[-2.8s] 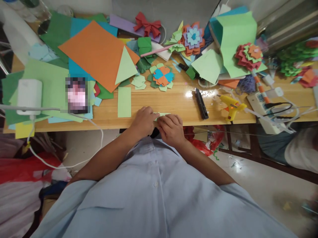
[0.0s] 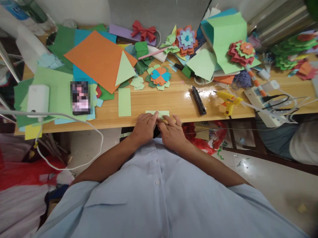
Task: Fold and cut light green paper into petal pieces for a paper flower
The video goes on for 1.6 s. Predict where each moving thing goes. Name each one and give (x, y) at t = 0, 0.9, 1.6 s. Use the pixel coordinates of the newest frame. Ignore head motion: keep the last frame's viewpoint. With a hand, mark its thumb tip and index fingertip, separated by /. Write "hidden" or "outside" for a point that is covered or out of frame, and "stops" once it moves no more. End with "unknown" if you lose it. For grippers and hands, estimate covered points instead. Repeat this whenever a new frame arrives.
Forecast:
left hand: (154, 122)/(159, 113) (155, 123)/(159, 117) (155, 125)/(160, 121)
right hand: (163, 129)/(156, 123) (165, 128)/(160, 124) (172, 124)/(170, 120)

